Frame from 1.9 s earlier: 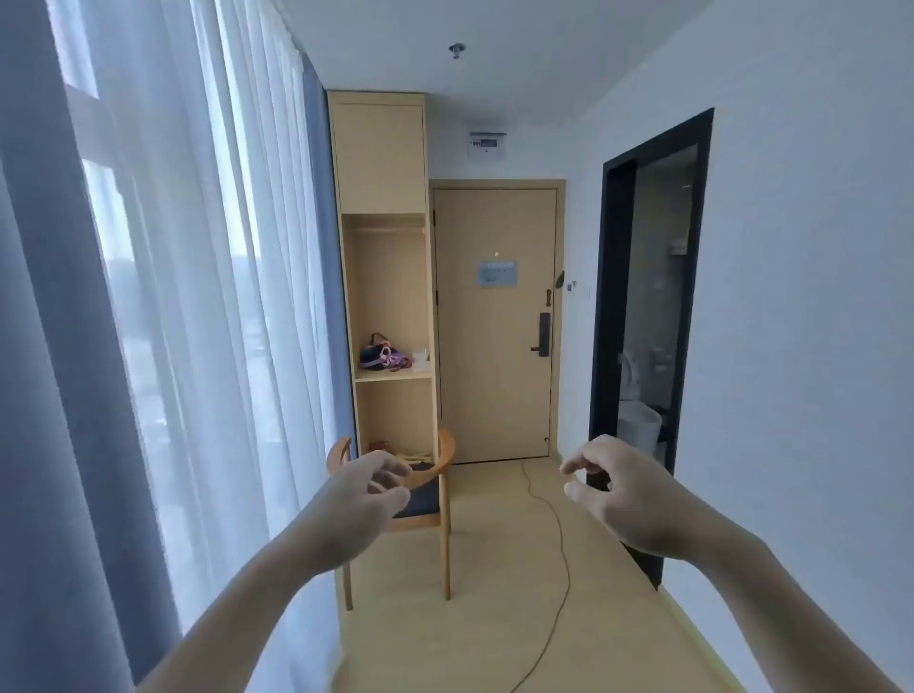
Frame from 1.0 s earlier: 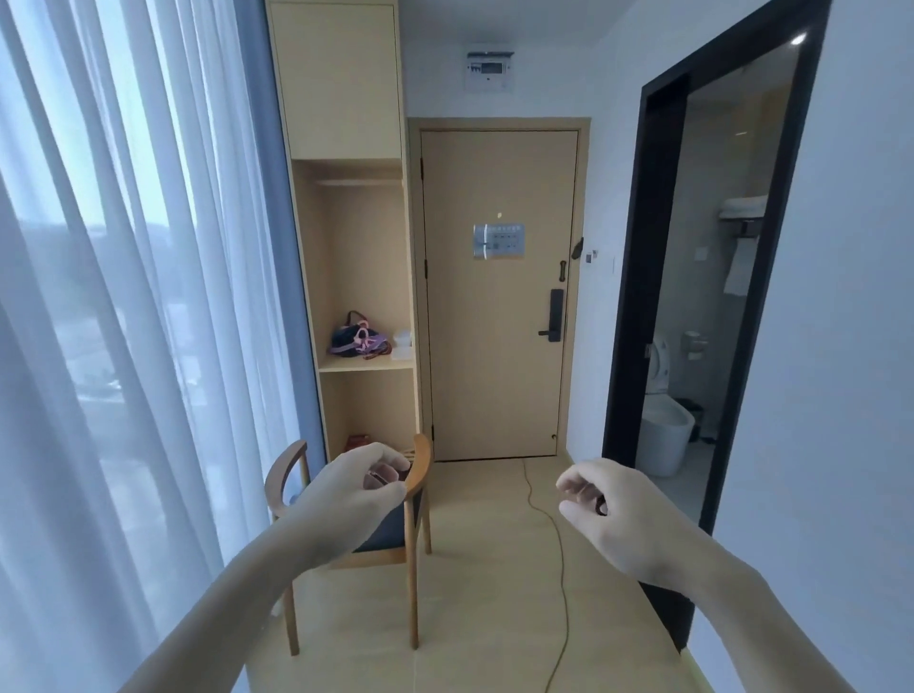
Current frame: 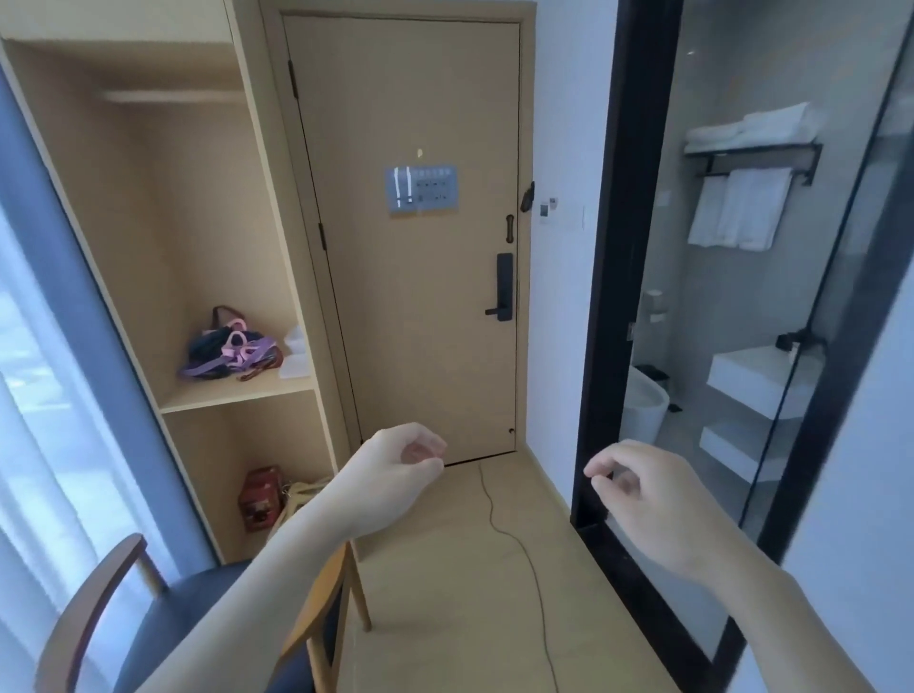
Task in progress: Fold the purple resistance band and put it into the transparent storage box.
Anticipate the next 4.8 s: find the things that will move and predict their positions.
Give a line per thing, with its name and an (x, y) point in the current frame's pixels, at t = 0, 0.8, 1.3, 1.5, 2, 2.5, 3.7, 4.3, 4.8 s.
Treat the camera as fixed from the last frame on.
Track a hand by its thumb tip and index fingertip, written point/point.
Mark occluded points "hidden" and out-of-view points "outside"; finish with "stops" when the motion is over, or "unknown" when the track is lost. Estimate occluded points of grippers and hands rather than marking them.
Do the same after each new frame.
purple striped resistance band: (240, 356) (240, 356) (240, 356) (240, 356) (240, 356) (240, 356) (240, 356) (239, 355) (228, 330)
left hand: (435, 456)/(448, 446) (372, 344)/(378, 341) (341, 319)/(345, 317) (324, 325)/(327, 326) (302, 332)/(304, 330) (243, 334)/(244, 333) (215, 356)/(220, 352) (224, 363)/(214, 364) (216, 340)/(214, 340)
right hand: (597, 477)/(584, 480) (459, 335)/(453, 337) (406, 311)/(400, 312) (387, 309)/(384, 309) (347, 306)/(347, 308) (277, 331)/(276, 337) (234, 349)/(234, 346) (252, 348)/(250, 347) (238, 340)/(233, 335)

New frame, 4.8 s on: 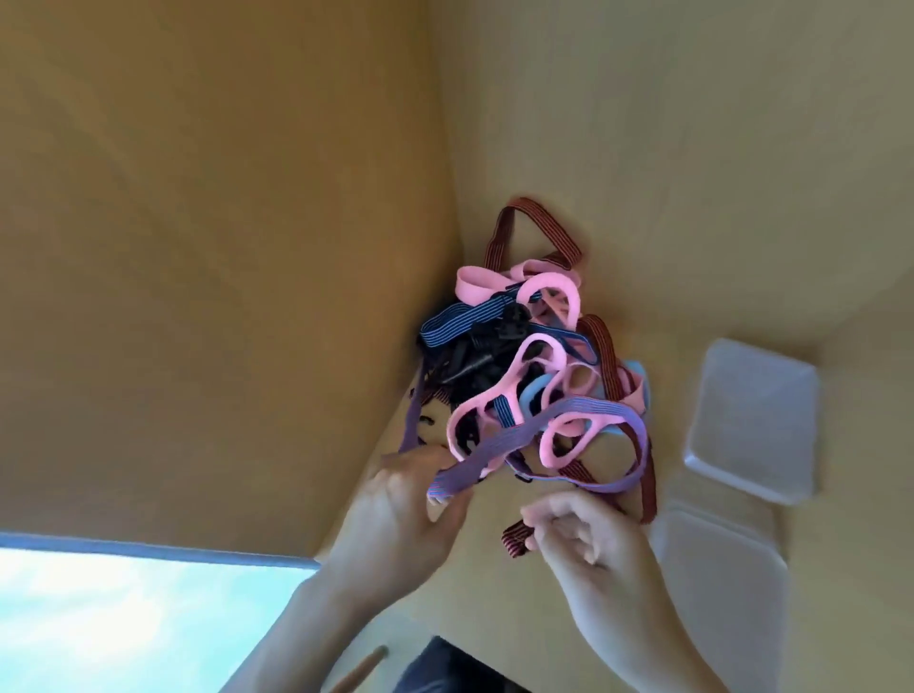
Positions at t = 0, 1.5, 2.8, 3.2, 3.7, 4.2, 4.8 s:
purple striped resistance band: (514, 436) (561, 348) (497, 360) (563, 385) (545, 422) (551, 454) (525, 456)
left hand: (465, 490)/(460, 480) (517, 230)/(555, 236) (414, 303)/(434, 253) (495, 462)/(508, 395) (529, 434)/(497, 438) (482, 453)/(461, 450) (503, 480)/(530, 468)
right hand: (536, 525)/(525, 518) (576, 318)/(577, 325) (621, 423)/(615, 423) (632, 403)/(643, 408) (560, 428)/(569, 423) (643, 480)/(677, 488) (587, 430)/(574, 448)

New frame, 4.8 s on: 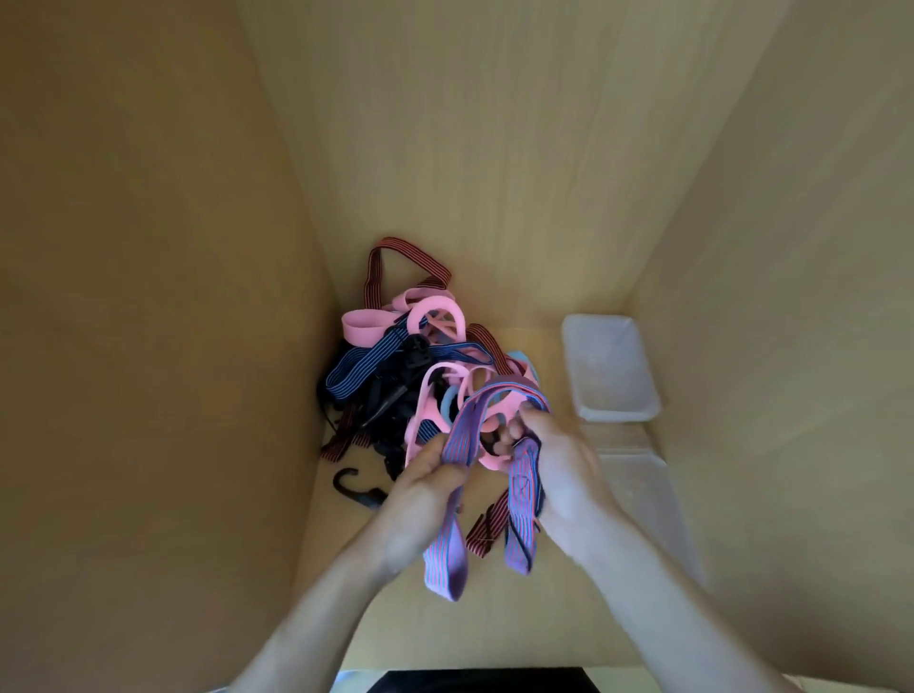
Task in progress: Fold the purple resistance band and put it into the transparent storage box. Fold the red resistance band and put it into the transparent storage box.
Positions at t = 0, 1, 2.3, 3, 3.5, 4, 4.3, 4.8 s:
purple striped resistance band: (488, 443) (450, 595) (456, 586) stops
red and black striped resistance band: (490, 522) (490, 522) (530, 477) (561, 351) (594, 326) (631, 299) (617, 336) (566, 378)
left hand: (466, 480)/(481, 463) (441, 600)/(453, 567) (453, 546)/(460, 494) (447, 477)/(461, 451) (521, 435)/(507, 369) (504, 384)/(514, 406) (475, 410)/(483, 451) (418, 449)/(423, 472)
right hand: (514, 413)/(513, 429) (519, 601)/(526, 599) (526, 502)/(527, 469) (581, 339)/(565, 338) unknown

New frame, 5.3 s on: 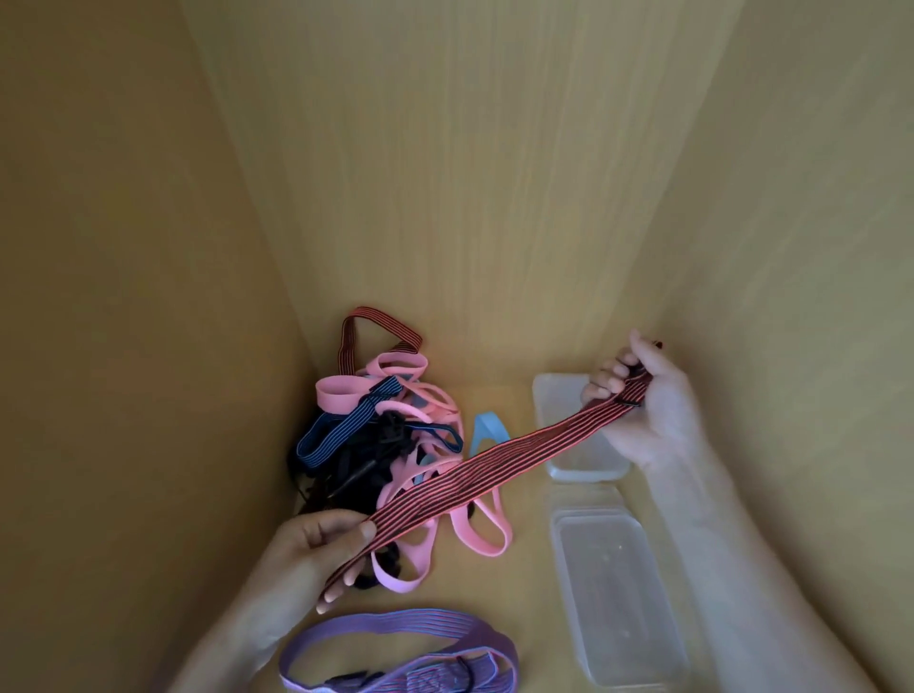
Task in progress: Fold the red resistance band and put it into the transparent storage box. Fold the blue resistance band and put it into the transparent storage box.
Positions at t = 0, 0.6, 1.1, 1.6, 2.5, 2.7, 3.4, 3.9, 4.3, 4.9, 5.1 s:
red and black striped resistance band: (493, 464) (456, 516) (409, 570) (425, 597) (409, 657) (409, 657) (431, 667) (459, 652) stops
blue striped resistance band: (348, 423) (348, 423) (348, 423) (348, 423) (348, 423) (348, 423) (348, 423) (348, 423) (348, 423) (380, 404) (380, 387)
left hand: (370, 529)/(382, 547) (382, 539)/(416, 529) unknown
right hand: (624, 331)/(634, 363) (495, 442)/(501, 425) (397, 542)/(409, 533) (419, 632)/(412, 561) outside/(440, 639) outside/(434, 615) outside/(453, 622) (430, 633)/(446, 564) (462, 454)/(466, 446) (425, 386)/(436, 396) (416, 340)/(422, 347)

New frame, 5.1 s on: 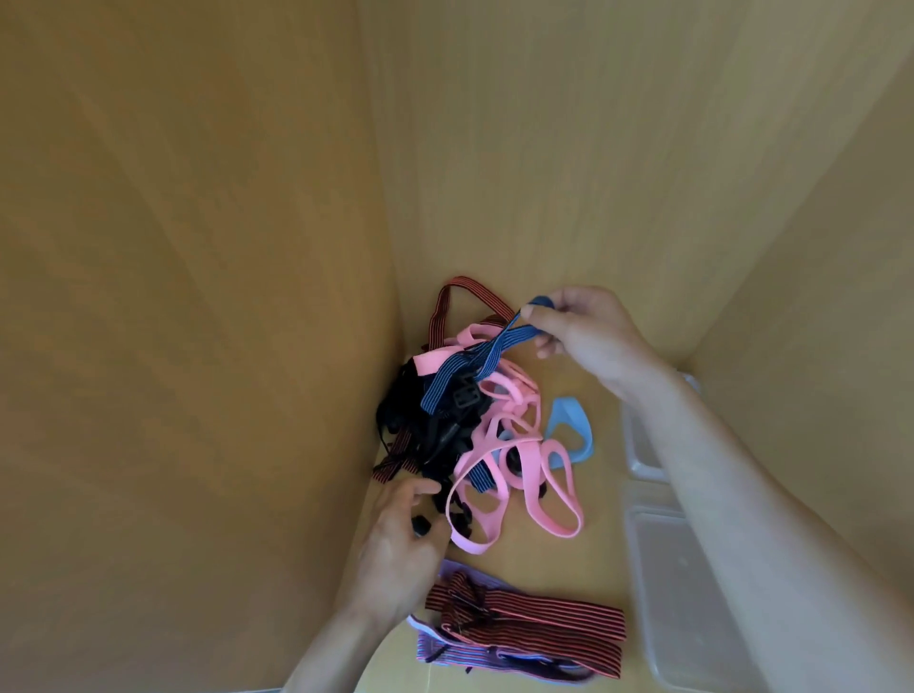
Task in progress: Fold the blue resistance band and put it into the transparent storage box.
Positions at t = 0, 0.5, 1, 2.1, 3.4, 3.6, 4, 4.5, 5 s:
blue striped resistance band: (483, 354) (526, 309) (563, 240) (649, 191) (653, 221) (658, 226) (645, 235) (635, 204) (649, 216)
left hand: (438, 519)/(444, 488) (463, 480)/(467, 458) (523, 421)/(508, 395) (535, 328)/(556, 324) (506, 388)/(513, 407) (505, 411)/(519, 423) (555, 449)/(553, 431) (523, 409)/(545, 393) (525, 403)/(536, 381)
right hand: (523, 312)/(527, 321) (573, 199)/(584, 206) (644, 93)/(655, 100) outside (793, 25)/(786, 45) (793, 13)/(788, 34) (778, 12)/(769, 39) outside outside

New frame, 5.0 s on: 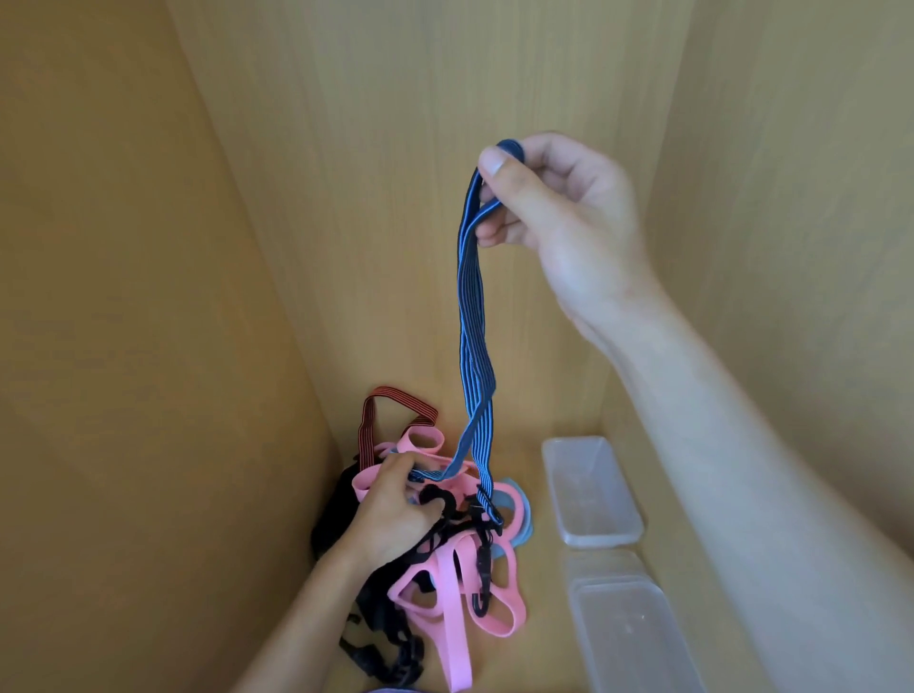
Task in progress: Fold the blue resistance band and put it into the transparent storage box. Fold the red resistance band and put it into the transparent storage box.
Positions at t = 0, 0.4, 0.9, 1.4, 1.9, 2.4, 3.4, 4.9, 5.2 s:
blue striped resistance band: (474, 329) (486, 328) (501, 318) (481, 376) (461, 507) (479, 582) outside outside outside
left hand: (436, 498)/(441, 475) (488, 485)/(486, 439) (457, 481)/(470, 474) (439, 499)/(456, 520) (436, 457)/(499, 484) (502, 581)/(515, 591) outside/(437, 670) outside/(432, 681) outside/(431, 663)
right hand: (486, 165)/(487, 187) (493, 154)/(491, 178) (516, 136)/(545, 178) (574, 214)/(556, 204) (479, 549)/(476, 505) (567, 639)/(537, 551) outside (503, 616)/(496, 595) (494, 520)/(485, 515)

